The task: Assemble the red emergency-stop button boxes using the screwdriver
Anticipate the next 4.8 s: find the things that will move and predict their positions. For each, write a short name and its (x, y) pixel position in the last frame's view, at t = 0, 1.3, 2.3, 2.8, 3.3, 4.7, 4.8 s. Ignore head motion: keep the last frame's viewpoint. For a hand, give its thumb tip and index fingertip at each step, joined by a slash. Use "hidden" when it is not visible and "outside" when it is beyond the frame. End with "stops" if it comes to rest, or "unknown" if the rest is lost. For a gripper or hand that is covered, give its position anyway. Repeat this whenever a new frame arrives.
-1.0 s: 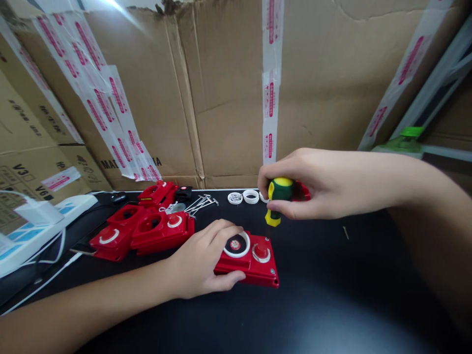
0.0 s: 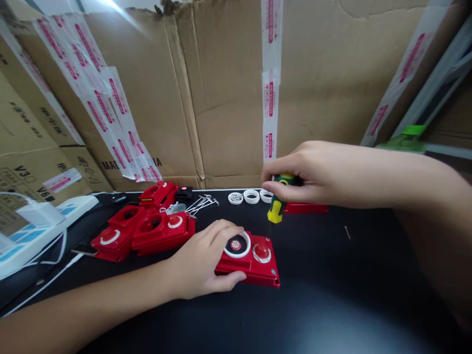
right hand: (263, 191)/(281, 195) (273, 185)/(300, 192) (272, 182)/(290, 184) unknown

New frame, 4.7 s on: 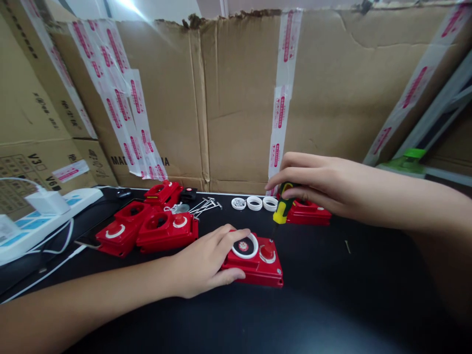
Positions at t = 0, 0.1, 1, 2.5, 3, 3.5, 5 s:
right hand: (283, 193)/(266, 193) (286, 193)/(260, 183) (273, 185)/(272, 179) (277, 183)/(285, 180) (279, 188)/(327, 196) (291, 192)/(309, 193) unknown

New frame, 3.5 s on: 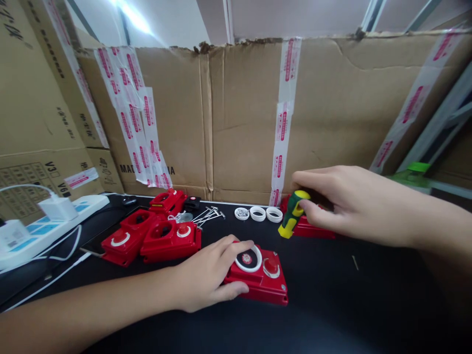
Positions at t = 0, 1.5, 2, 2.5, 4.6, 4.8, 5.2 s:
left hand: (244, 290)/(252, 247) (246, 292)/(253, 247) (246, 293)/(254, 247) (245, 291)/(252, 247) (246, 305)/(254, 246) stops

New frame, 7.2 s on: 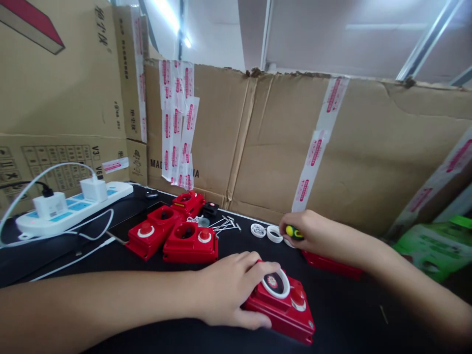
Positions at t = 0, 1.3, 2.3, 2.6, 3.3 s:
green and yellow screwdriver: (296, 234) (396, 257) (315, 256) stops
red button box with white ring: (280, 303) (272, 277) (268, 267) stops
left hand: (273, 334)/(280, 266) (263, 288)/(271, 250) (257, 277)/(266, 243) stops
right hand: (289, 239)/(285, 241) (457, 193)/(466, 241) (307, 212)/(310, 233) (302, 208)/(309, 233) (307, 229)/(323, 234)

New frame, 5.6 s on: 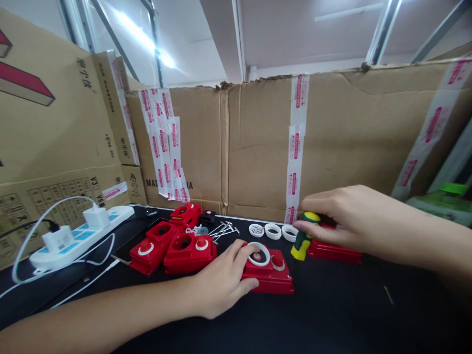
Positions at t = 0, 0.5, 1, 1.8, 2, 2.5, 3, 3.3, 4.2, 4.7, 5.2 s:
green and yellow screwdriver: (300, 250) (298, 250) (299, 249) (299, 247) (298, 246) (298, 245) (297, 244) (297, 245) (296, 244) (297, 232) (292, 240)
right hand: (294, 225)/(322, 229) (311, 233)/(297, 231) (288, 226)/(296, 224) unknown

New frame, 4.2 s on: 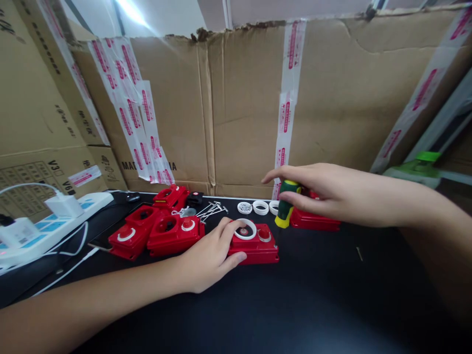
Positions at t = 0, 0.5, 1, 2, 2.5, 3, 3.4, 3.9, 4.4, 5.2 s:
green and yellow screwdriver: (283, 216) (285, 204) (279, 213) (285, 213) (290, 218) (295, 219) (295, 217) (287, 215) (287, 209) (317, 271)
right hand: (280, 196)/(266, 186) (271, 215)/(257, 159) (285, 199)/(258, 185) (288, 192)/(279, 189) (300, 208)/(277, 194) (288, 206)/(267, 175) (272, 192)/(289, 187) (275, 197)/(282, 190) (278, 189)/(283, 184) (286, 232)/(301, 243)

